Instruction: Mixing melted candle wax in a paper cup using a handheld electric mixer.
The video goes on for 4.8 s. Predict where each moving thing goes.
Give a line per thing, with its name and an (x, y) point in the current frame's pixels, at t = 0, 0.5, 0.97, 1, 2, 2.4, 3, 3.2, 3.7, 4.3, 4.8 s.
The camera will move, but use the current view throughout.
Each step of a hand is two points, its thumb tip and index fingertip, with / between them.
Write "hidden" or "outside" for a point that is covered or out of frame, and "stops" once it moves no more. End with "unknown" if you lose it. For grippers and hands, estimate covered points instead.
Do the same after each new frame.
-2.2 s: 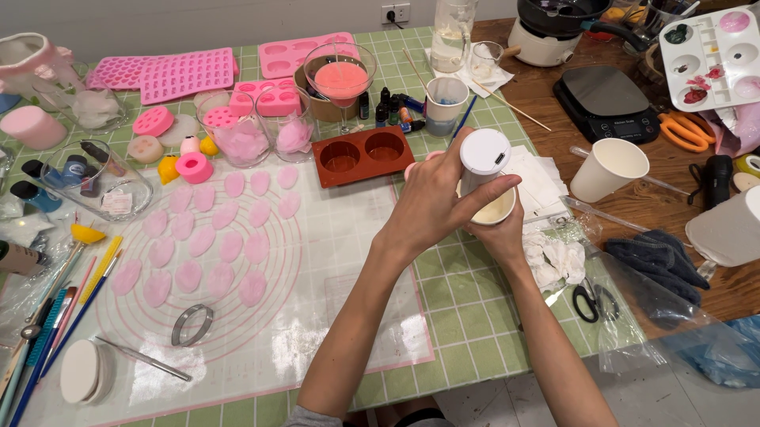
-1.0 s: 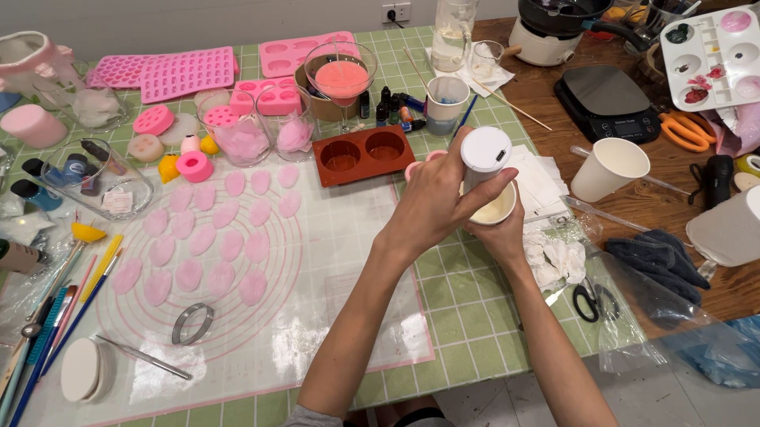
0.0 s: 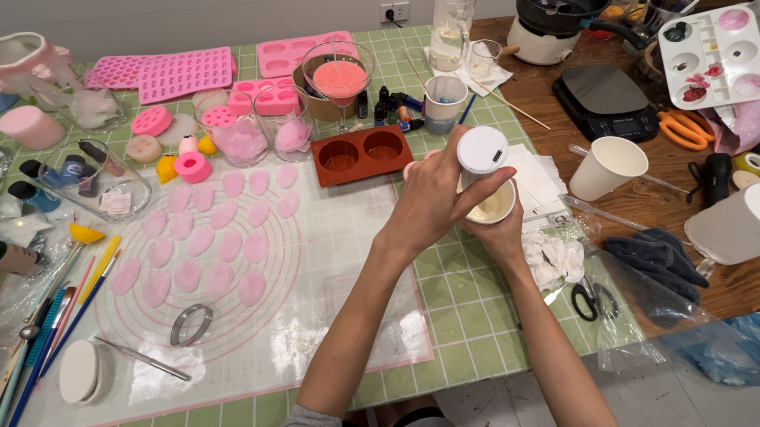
white handheld electric mixer: (481, 160) (482, 161) (490, 164) (490, 164) (473, 158) (472, 158) (481, 167) (477, 168) (454, 160) (449, 156) (440, 150)
left hand: (509, 182)/(474, 132) (510, 185)/(480, 136) (517, 190)/(491, 142) (518, 190)/(491, 141) (501, 181)/(469, 124) (499, 178)/(472, 128) (508, 191)/(483, 149) (503, 190)/(482, 147) (489, 176)/(471, 143) (481, 171)/(470, 143) (471, 166)/(459, 147)
right hand: (456, 217)/(484, 174) (457, 218)/(484, 173) (455, 216)/(483, 174) (455, 215)/(483, 174) (461, 215)/(490, 173) (460, 216)/(490, 172) (459, 220)/(491, 174) (461, 217)/(498, 172) stops

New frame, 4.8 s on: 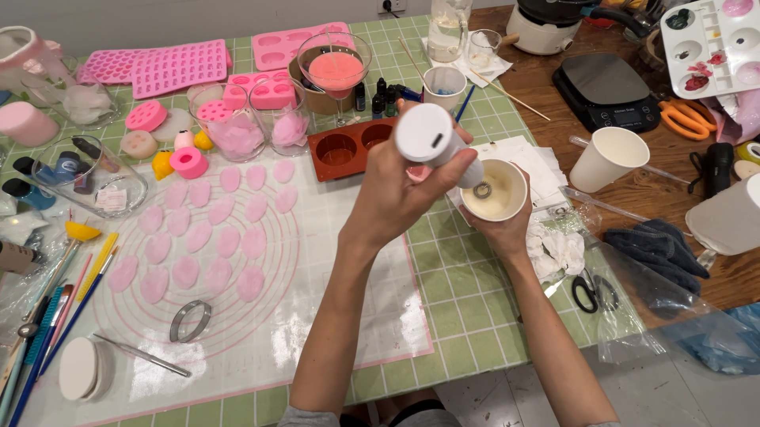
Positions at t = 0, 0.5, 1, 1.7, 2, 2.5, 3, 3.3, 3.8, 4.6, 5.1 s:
white handheld electric mixer: (437, 145) (461, 148) (438, 141) (451, 138) (476, 147) (477, 148) (486, 149) (480, 147) (482, 149) (491, 158) (495, 165)
paper cup of melted wax: (494, 192) (459, 217) (452, 217) (474, 198) (498, 190) (494, 191) (499, 191) (499, 190) (499, 190) (501, 194) (513, 189)
left hand: (468, 161)/(456, 142) (490, 160)/(464, 121) (467, 146)/(441, 107) (466, 147)/(453, 107) (494, 157)/(479, 120) (497, 163)/(478, 122) (509, 165)/(484, 122) (501, 162)/(479, 122) (504, 166)/(479, 122) (518, 179)/(494, 131) (525, 190)/(503, 140)
right hand: (459, 208)/(499, 164) (445, 240)/(451, 183) (465, 250)/(451, 179) (447, 218)/(474, 166) (464, 204)/(500, 162) (460, 202)/(496, 163) (465, 203)/(501, 163) (464, 202)/(502, 161) (465, 204)/(502, 162) (465, 207)/(501, 165) (473, 200)/(510, 161)

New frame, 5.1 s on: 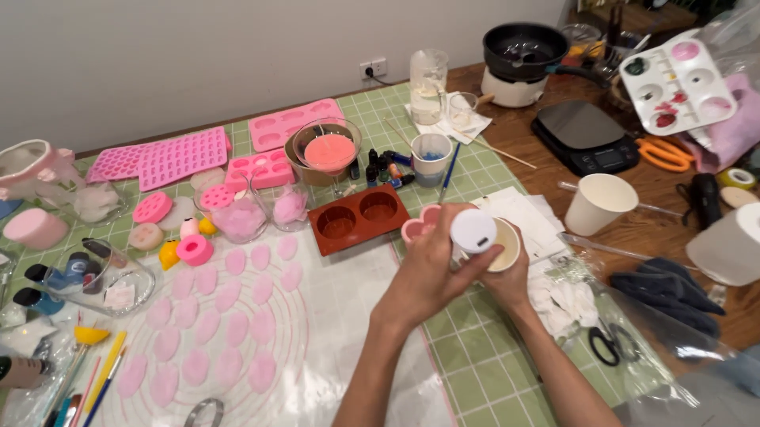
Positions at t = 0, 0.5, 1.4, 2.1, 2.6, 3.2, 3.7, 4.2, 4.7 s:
white handheld electric mixer: (471, 235) (503, 362) (474, 277) (441, 245) (435, 239) (448, 241) (432, 225) stops
paper cup of melted wax: (500, 247) (508, 300) (488, 275) (462, 257) (464, 254) stops
left hand: (499, 256)/(476, 213) (531, 381)/(506, 321) (511, 304)/(478, 252) (463, 255)/(443, 224) (459, 256)/(439, 218) (472, 258)/(445, 214) (456, 245)/(434, 201) stops
right hand: (465, 259)/(493, 221) (492, 313)/(513, 271) (454, 292)/(484, 244) (437, 273)/(464, 232) (438, 273)/(461, 229) (440, 268)/(463, 225) stops

